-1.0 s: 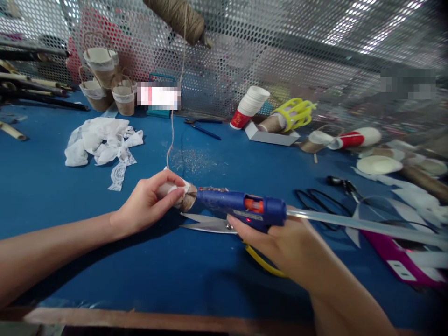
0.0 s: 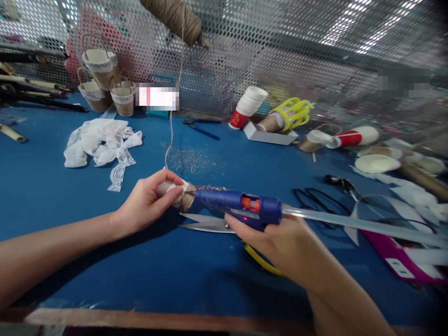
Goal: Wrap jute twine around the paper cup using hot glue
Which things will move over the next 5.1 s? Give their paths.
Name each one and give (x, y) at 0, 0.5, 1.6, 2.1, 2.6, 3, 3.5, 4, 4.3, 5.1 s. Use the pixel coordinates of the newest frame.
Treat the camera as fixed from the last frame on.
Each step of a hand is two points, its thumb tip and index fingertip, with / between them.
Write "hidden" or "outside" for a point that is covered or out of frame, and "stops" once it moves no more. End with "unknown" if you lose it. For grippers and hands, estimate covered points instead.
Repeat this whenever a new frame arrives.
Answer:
white paper cup partly wrapped in twine: (176, 193) (176, 194) (177, 194) (177, 194) (176, 192) (177, 194) (174, 188) (177, 191) (180, 198) (182, 209)
blue hot glue gun: (239, 206) (240, 206) (243, 200) (241, 204) (237, 205) (238, 194) (242, 173) (240, 172) (251, 176) (251, 176)
strand of jute twine: (171, 131) (171, 131) (171, 131) (171, 131) (171, 131) (171, 131) (171, 131) (171, 131) (181, 116) (200, 112)
left hand: (180, 189)/(179, 188) (181, 188)/(180, 188) (179, 194)/(181, 191) (181, 190)/(180, 188) (181, 187)/(178, 187) (180, 191)/(180, 189) (176, 185)/(175, 184) (182, 205)/(186, 203) (183, 212)/(187, 206) (189, 204)/(188, 190)
right hand: (244, 211)/(229, 218) (239, 212)/(231, 222) (230, 210)/(240, 224) (247, 214)/(226, 215) (237, 213)/(226, 219) (226, 206)/(237, 217) (231, 179)/(236, 187) (226, 167)/(229, 178) (179, 166)/(177, 170) (217, 161)/(215, 170)

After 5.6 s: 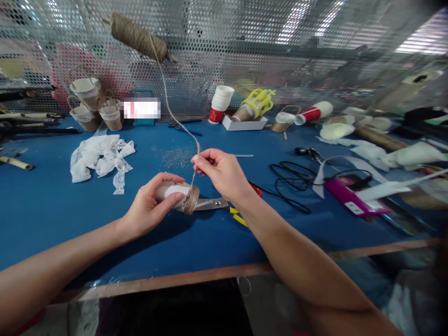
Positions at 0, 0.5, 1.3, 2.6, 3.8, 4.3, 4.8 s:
white paper cup partly wrapped in twine: (178, 196) (178, 193) (179, 193) (177, 192) (170, 182) stops
strand of jute twine: (176, 119) (174, 120) (172, 121) (165, 116) (159, 118) stops
left hand: (182, 193)/(181, 183) (180, 196)/(180, 185) (179, 198)/(180, 186) (176, 186)/(174, 181) (169, 179)/(169, 173) (171, 184)/(172, 176) (170, 183)/(171, 174)
right hand: (193, 156)/(194, 163) (191, 161)/(193, 168) (190, 163)/(192, 170) (186, 172)/(188, 178) (181, 185)/(185, 175) stops

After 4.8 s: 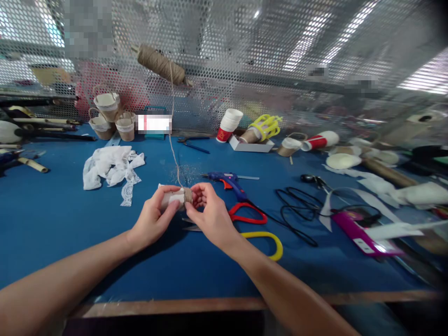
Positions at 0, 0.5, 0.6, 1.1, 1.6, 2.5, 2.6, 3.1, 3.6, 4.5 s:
white paper cup partly wrapped in twine: (176, 198) (178, 198) (178, 199) (175, 200) (180, 202) (184, 208) (183, 208) (182, 206) (185, 212) (179, 207)
strand of jute twine: (170, 136) (170, 136) (170, 136) (170, 136) (176, 136) (177, 142) stops
left hand: (177, 202)/(178, 192) (178, 201)/(180, 192) (179, 202)/(180, 192) (171, 190)/(175, 182) (179, 196)/(181, 182) (181, 200)/(187, 190) (180, 201)/(188, 192) (179, 204)/(189, 197) (180, 211)/(193, 204) (175, 201)/(182, 200)
right hand: (187, 204)/(191, 194) (189, 203)/(193, 193) (189, 204)/(193, 194) (187, 200)/(193, 190) (193, 187)/(188, 196) (225, 175)/(226, 175) (227, 180)/(229, 178) (225, 181)/(226, 185) (195, 185)/(171, 197) (228, 182)/(229, 179)

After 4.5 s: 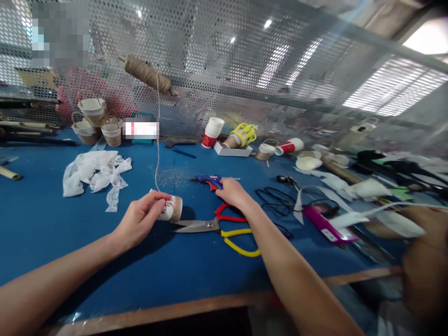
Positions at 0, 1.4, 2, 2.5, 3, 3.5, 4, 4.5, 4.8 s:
blue hot glue gun: (212, 182) (209, 199) (208, 199) (208, 202) (208, 199) (208, 200) (211, 200) (210, 203) (212, 203)
right hand: (214, 183)/(215, 180) (205, 210)/(221, 225) (204, 211)/(220, 223) (205, 215)/(223, 226) (206, 211)/(211, 218) (205, 211)/(215, 220) (207, 209)/(209, 214) (208, 212)/(210, 220) (210, 212)/(216, 225)

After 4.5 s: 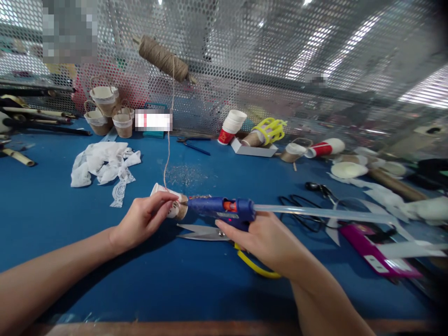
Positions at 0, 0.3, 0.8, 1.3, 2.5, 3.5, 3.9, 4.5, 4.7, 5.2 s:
blue hot glue gun: (224, 209) (226, 210) (229, 204) (232, 205) (230, 208) (228, 210) (231, 204) (231, 202) (231, 205) (229, 209)
left hand: (169, 204)/(176, 199) (168, 204)/(177, 200) (170, 211)/(180, 207) (169, 210)/(180, 207) (168, 207)/(177, 201) (169, 204)/(177, 200) (171, 209)/(179, 205) (171, 210)/(180, 208) (170, 207)/(179, 203) (170, 204)/(177, 200)
right hand: (221, 220)/(221, 228) (223, 220)/(229, 237) (220, 214)/(245, 238) (222, 217)/(246, 239) (221, 219)/(238, 239) (222, 222)/(248, 242) (221, 217)/(242, 237) (221, 215)/(246, 239) (220, 217)/(243, 238) (220, 220)/(238, 241)

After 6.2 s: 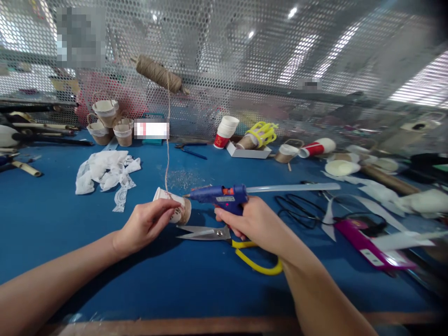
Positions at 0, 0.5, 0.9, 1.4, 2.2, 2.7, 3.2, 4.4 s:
white paper cup partly wrapped in twine: (173, 206) (175, 200) (180, 205) (178, 210) (180, 218) (179, 218) (178, 218) (173, 216)
blue hot glue gun: (223, 196) (227, 178) (225, 185) stops
strand of jute twine: (168, 144) (168, 144) (168, 144) (180, 136) (181, 145) (179, 141) (180, 134) (173, 142)
left hand: (170, 211)/(179, 207) (174, 206)/(182, 202) (181, 212)/(190, 208) (178, 214)/(182, 200) (175, 226)/(183, 213) (176, 231)/(186, 222) (173, 234)/(188, 230) (176, 202)/(178, 191)
right hand: (215, 209)/(225, 224) (223, 178)/(223, 184) (201, 179)/(200, 187) (194, 183)/(195, 187) (189, 186)/(192, 193) (186, 190)/(188, 196) (184, 194)/(187, 200) (184, 192)/(190, 202)

